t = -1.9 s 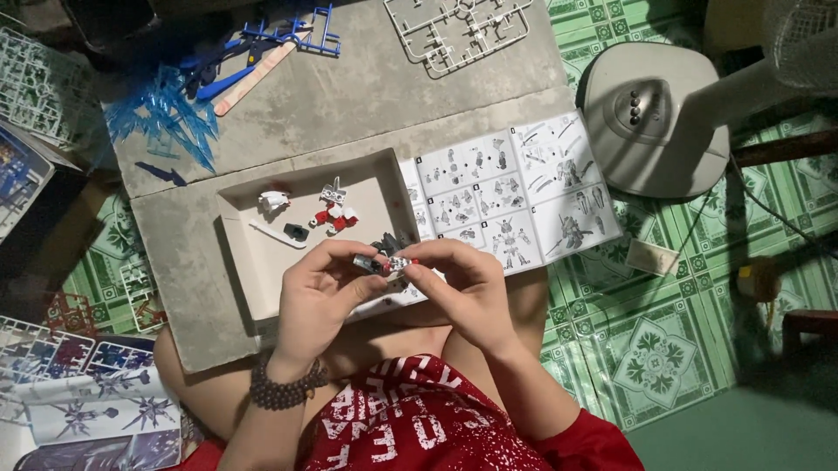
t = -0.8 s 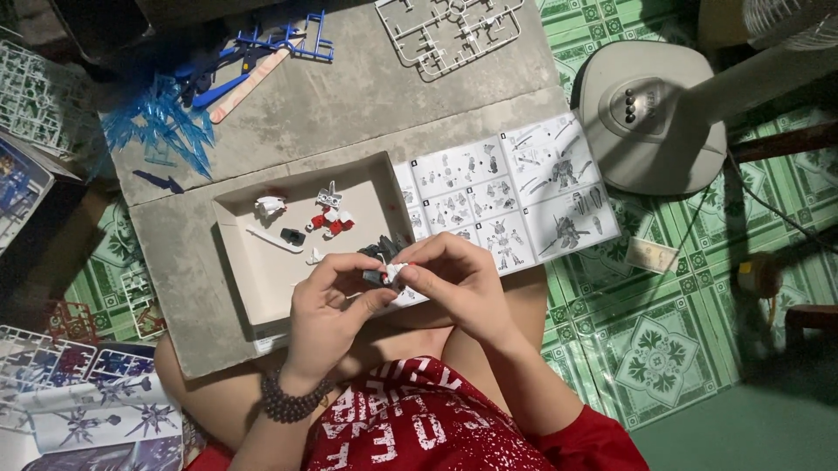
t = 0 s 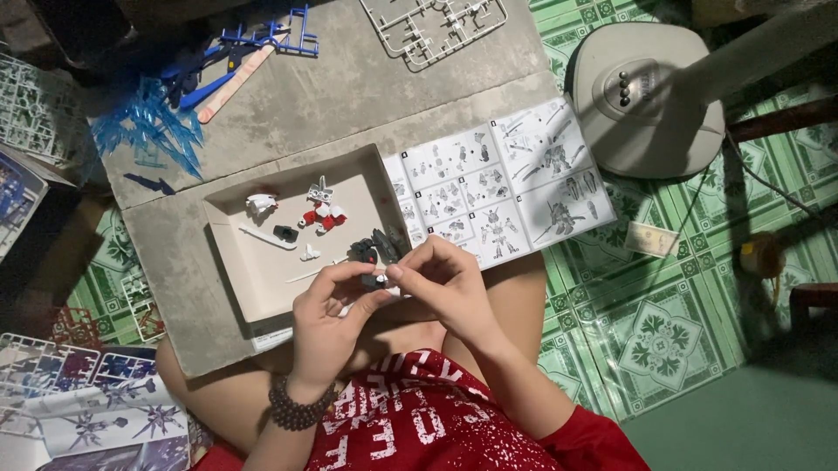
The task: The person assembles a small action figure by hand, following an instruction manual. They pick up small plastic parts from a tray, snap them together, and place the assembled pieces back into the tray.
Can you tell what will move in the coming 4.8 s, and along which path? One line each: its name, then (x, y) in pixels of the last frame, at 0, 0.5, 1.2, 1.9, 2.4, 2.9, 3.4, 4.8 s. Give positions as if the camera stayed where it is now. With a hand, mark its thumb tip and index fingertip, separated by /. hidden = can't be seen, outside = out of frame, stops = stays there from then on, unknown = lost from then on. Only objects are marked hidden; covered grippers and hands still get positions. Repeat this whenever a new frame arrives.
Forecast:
dark gray plastic model part: (371, 280) (379, 297) (377, 311) (381, 342) (383, 340) (394, 341) (390, 309) (387, 293)
white and red model limb piece: (384, 279) (395, 302) (394, 314) (400, 345) (407, 341) (415, 308) (409, 290) (404, 290)
left hand: (390, 292)/(376, 266) (391, 319)/(371, 278) (388, 327)/(372, 292) (385, 361)/(381, 337) (393, 364)/(381, 331) (395, 356)/(394, 331) (397, 325)/(393, 297) (386, 300)/(395, 276)
right hand: (395, 277)/(405, 277) (402, 312)/(393, 289) (397, 325)/(390, 302) (410, 356)/(405, 338) (412, 351)/(402, 333) (416, 327)/(417, 295) (422, 299)/(420, 277) (418, 306)/(407, 282)

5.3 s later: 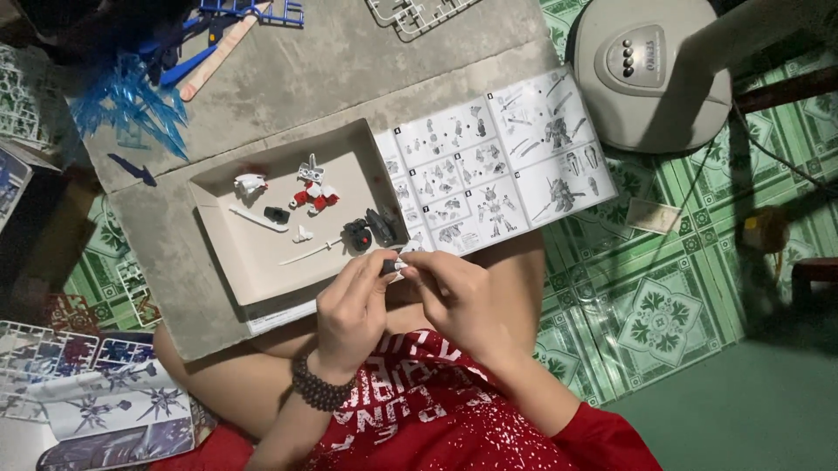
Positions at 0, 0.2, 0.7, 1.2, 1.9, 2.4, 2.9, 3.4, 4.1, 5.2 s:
dark gray plastic model part: (389, 266) (384, 267) (394, 281) (400, 288) (387, 283) (391, 283) (399, 269) (405, 273) (405, 296) (406, 311)
white and red model limb piece: (401, 264) (404, 270) (401, 260) (409, 266) (409, 277) (407, 287) (416, 278) (422, 279) (421, 303) (414, 289)
left hand: (390, 266)/(394, 250) (386, 266)/(393, 250) (383, 273)/(391, 267) (400, 288)/(397, 275) (401, 283)/(398, 265) (408, 294)/(401, 271) (408, 278)/(409, 258) (412, 279)/(415, 259) (414, 311)/(412, 277) (412, 314)/(406, 296)
right hand: (409, 269)/(401, 262) (407, 280)/(402, 259) (419, 266)/(407, 244) (411, 276)/(400, 238) (397, 297)/(399, 273) (403, 300)/(404, 280) (415, 294)/(419, 274) (422, 293)/(426, 278) (424, 317)/(419, 294) (422, 290)/(407, 280)

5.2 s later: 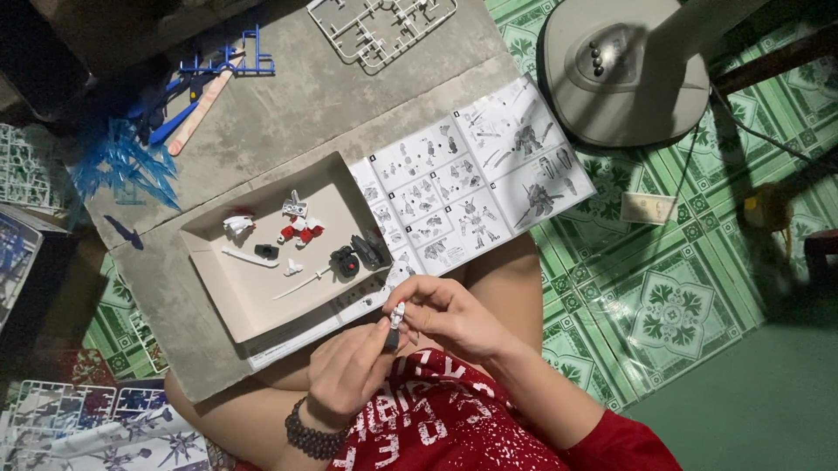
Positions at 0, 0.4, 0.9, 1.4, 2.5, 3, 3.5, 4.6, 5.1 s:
dark gray plastic model part: (392, 338) (390, 338) (392, 342) (402, 326) (414, 308) (422, 305) (430, 294) (283, 285) (275, 282)
white and red model limb piece: (397, 315) (399, 316) (405, 324) (411, 308) (401, 300) (406, 299) (413, 297) hidden (265, 280)
left hand: (399, 340)/(389, 322) (390, 338)/(384, 322) (396, 340)/(390, 322) (404, 332)/(400, 309) (391, 301)/(403, 290) (379, 294)/(410, 286) (418, 315)/(409, 289) (276, 285)/(278, 279) (385, 244)/(371, 224)
right hand: (405, 315)/(390, 307) (406, 317)/(394, 309) (412, 326)/(404, 320) (418, 308)/(402, 298) (416, 322)/(412, 299) (428, 311)/(413, 297) (438, 289)/(418, 293) (412, 262)/(401, 254) (436, 264)/(422, 257)

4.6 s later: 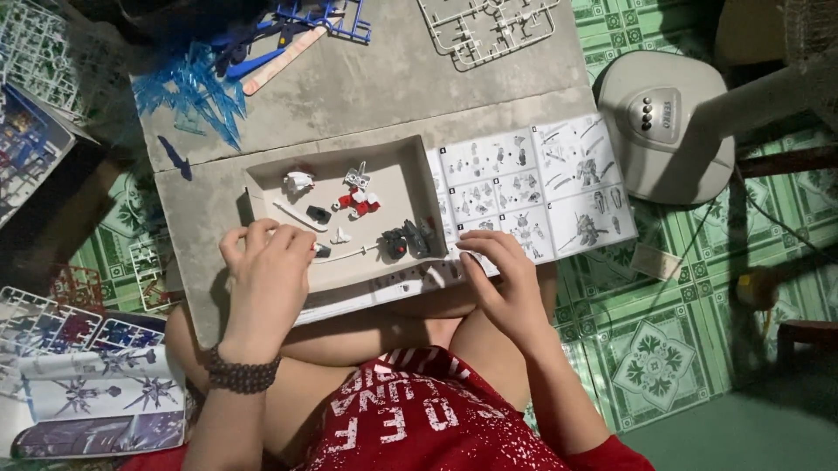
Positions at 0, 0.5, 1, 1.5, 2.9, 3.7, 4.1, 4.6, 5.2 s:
small white plastic armor piece: hidden hidden (416, 234) hidden (422, 253) (419, 258) (420, 258) (408, 239) (410, 249)
left hand: (314, 249)/(317, 245) (423, 236)/(414, 213) (420, 247)/(421, 228) (419, 224)/(420, 213) (410, 255)/(411, 246) (409, 257)/(413, 256) (406, 255)/(414, 261) (397, 240)/(397, 248) (408, 246)/(407, 266)
right hand: (464, 254)/(455, 245) (484, 262)/(471, 253) (458, 258)/(456, 233) (489, 254)/(483, 238) (431, 260)/(424, 248) (427, 264)/(419, 252) (424, 264)/(417, 252) (420, 252)/(413, 239) (416, 252)/(412, 252)

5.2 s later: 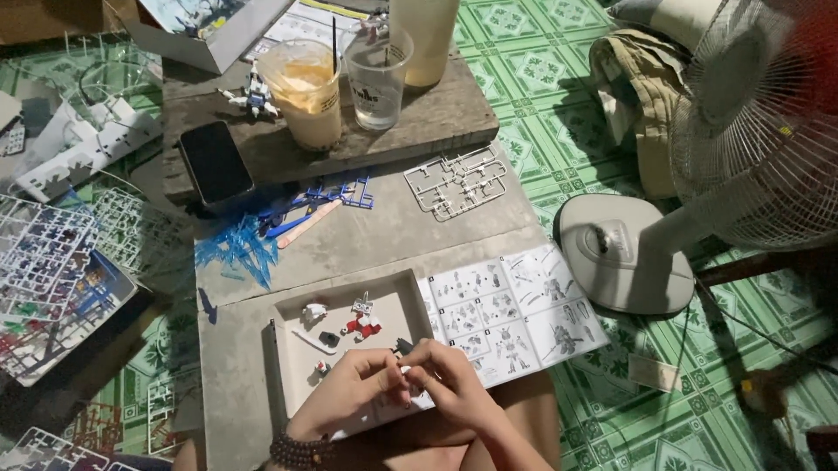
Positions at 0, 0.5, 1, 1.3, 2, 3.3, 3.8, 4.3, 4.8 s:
small white plastic armor piece: (405, 372) (398, 368) (394, 361) (398, 365) hidden (350, 360) (339, 381) (352, 370) (354, 374)
left hand: (403, 369)/(403, 389) (396, 374)/(391, 385) (389, 361)/(395, 374) (396, 365)/(398, 380) (371, 354)/(381, 366) (345, 365)/(353, 351) (335, 395)/(339, 377) (348, 385)/(350, 369) (348, 380)/(356, 369)
right hand: (410, 374)/(406, 374) (415, 375)/(392, 364) (424, 378)/(391, 351) (421, 382)/(397, 363) (417, 371)/(418, 363) (425, 352)/(429, 350) (428, 342)/(422, 332) (432, 371)/(439, 372) (401, 363)/(399, 366)

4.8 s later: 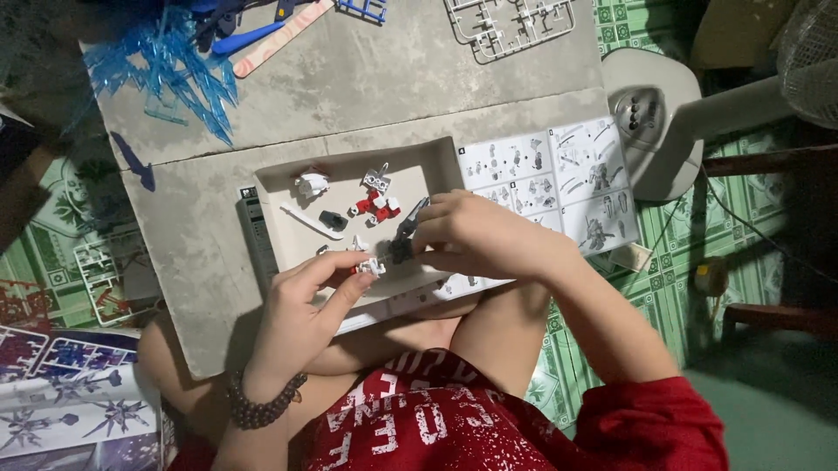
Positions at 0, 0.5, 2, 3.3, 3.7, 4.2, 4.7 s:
small white plastic armor piece: (371, 267) (410, 282) (411, 269) (412, 268) (414, 265) (418, 268) (424, 273)
tiny red plastic piece: hidden (421, 276) (418, 263) (419, 265) (419, 264) (423, 266) (435, 266)
left hand: (364, 276)/(372, 260) (406, 288)/(416, 281) (409, 273)/(410, 279) (415, 270)/(416, 272) (418, 267)/(420, 265) (422, 268)/(420, 264) (404, 290)/(407, 265)
right hand: (425, 251)/(422, 255) (419, 279)/(422, 274) (431, 267)/(413, 257) (415, 274)/(419, 257) (416, 273)/(420, 260) (420, 273)/(422, 264) (434, 278)/(431, 263)

